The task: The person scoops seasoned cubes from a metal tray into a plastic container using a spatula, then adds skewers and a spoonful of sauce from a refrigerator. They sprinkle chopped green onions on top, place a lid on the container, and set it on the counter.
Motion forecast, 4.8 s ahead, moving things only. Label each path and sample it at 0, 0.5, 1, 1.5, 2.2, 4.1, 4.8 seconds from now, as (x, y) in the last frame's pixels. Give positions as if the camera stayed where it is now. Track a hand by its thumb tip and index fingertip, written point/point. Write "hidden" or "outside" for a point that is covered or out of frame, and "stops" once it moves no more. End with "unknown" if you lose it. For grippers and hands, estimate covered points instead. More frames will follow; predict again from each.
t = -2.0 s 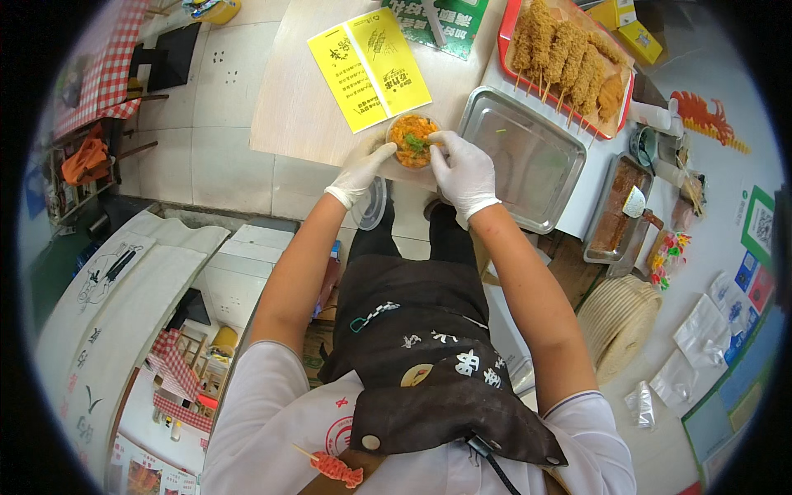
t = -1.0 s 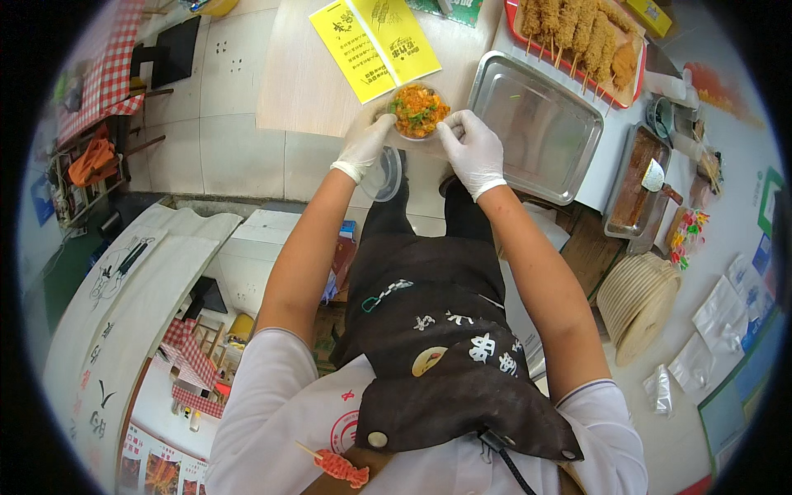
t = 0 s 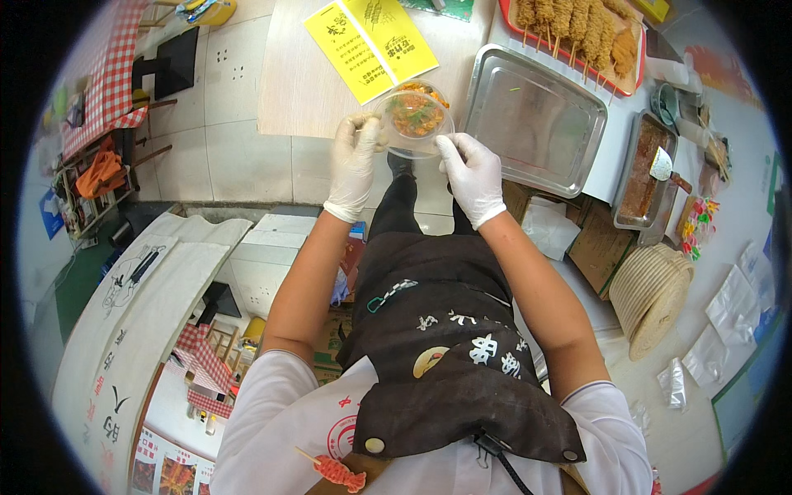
clear plastic container of seasoned cubes: (418, 109) (418, 109) (417, 110) (416, 110) (416, 111) (412, 149) (472, 143)
clear round plastic lid: (415, 124) (415, 110) (418, 109) (416, 108) (416, 108) (412, 146) (471, 141)
left hand: (369, 120)/(378, 117) (386, 117)/(377, 108) (386, 115)/(390, 88) (386, 114)/(393, 86) (391, 115)/(410, 81) (392, 124)/(397, 125) (453, 110)/(473, 114)
right hand: (438, 143)/(437, 150) (441, 114)/(452, 117) (448, 113)/(455, 92) (446, 117)/(444, 88) (444, 119)/(444, 87) (426, 117)/(415, 119) (498, 109)/(476, 113)

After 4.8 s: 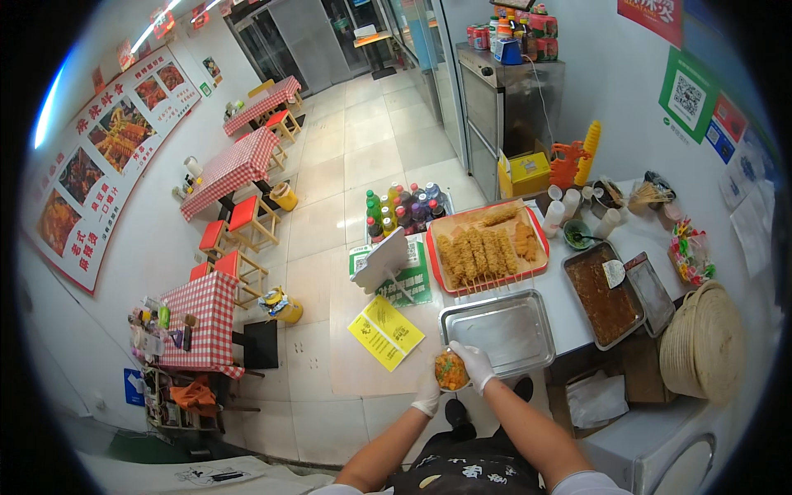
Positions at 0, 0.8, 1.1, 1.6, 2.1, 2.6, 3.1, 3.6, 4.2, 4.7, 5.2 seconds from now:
clear plastic container of seasoned cubes: (450, 370) (463, 377) (470, 382) (500, 373) (558, 338) (612, 296) (560, 333) (550, 335) (546, 334) (560, 332) (566, 327)
clear round plastic lid: (450, 369) (463, 376) (471, 381) (500, 372) (558, 337) (612, 295) (560, 332) (551, 334) (547, 333) (560, 331) (565, 326)
left hand: (431, 356)/(449, 354) (439, 365)/(461, 359) (447, 359)/(465, 360) (483, 346)/(496, 354) (537, 314)/(546, 321) (588, 281)/(594, 291) (540, 319)/(544, 329) (530, 325)/(532, 328) (540, 328)/(526, 319) (574, 341)/(564, 306) (579, 336)/(566, 301)
right hand: (451, 344)/(448, 353) (470, 348)/(468, 359) (472, 345)/(472, 361) (512, 339)/(502, 355) (565, 310)/(554, 323) (617, 279)/(605, 284) (612, 341)/(604, 347) (607, 341)/(603, 347) (695, 244)/(701, 232) (693, 254)/(695, 260) (688, 254)/(691, 253)

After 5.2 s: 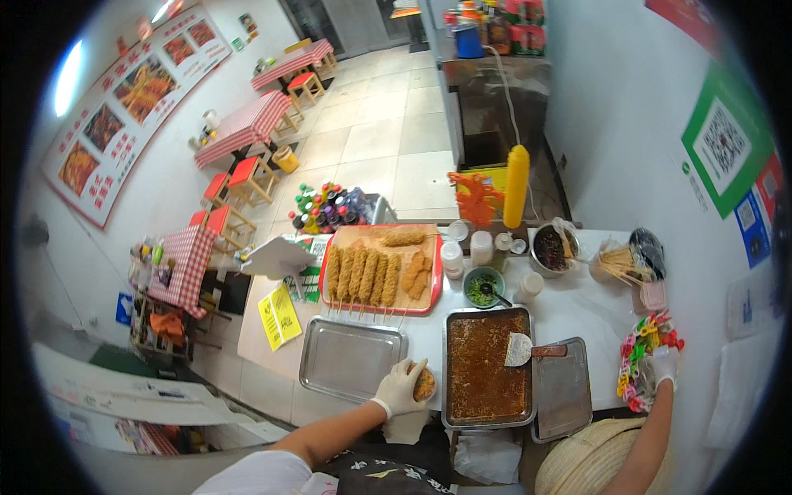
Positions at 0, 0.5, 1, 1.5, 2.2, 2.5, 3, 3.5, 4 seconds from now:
clear plastic container of seasoned cubes: (421, 385) (326, 374) (262, 348) (247, 344) stops
clear round plastic lid: (421, 384) (326, 374) (262, 347) (247, 344) stops
small roll of clear sealing film: (662, 355) (696, 342) (305, 378) (235, 353) (236, 370) (237, 364) (240, 361) (234, 360) (259, 342)
left hand: (425, 402)/(425, 360) (333, 392)/(313, 352) (268, 359)/(255, 333) (227, 353)/(238, 341) (231, 356)/(235, 361) (228, 352)/(231, 354) (230, 361)/(232, 360) (229, 352)/(234, 358) (243, 336)/(247, 340)
right hand: (656, 354)/(660, 353) (704, 330)/(703, 321) (311, 379)/(311, 369) (239, 363)/(237, 355) (233, 373)/(238, 367) (230, 358)/(242, 354) (233, 358)/(244, 356) (225, 368)/(235, 340) (254, 347)/(257, 332)

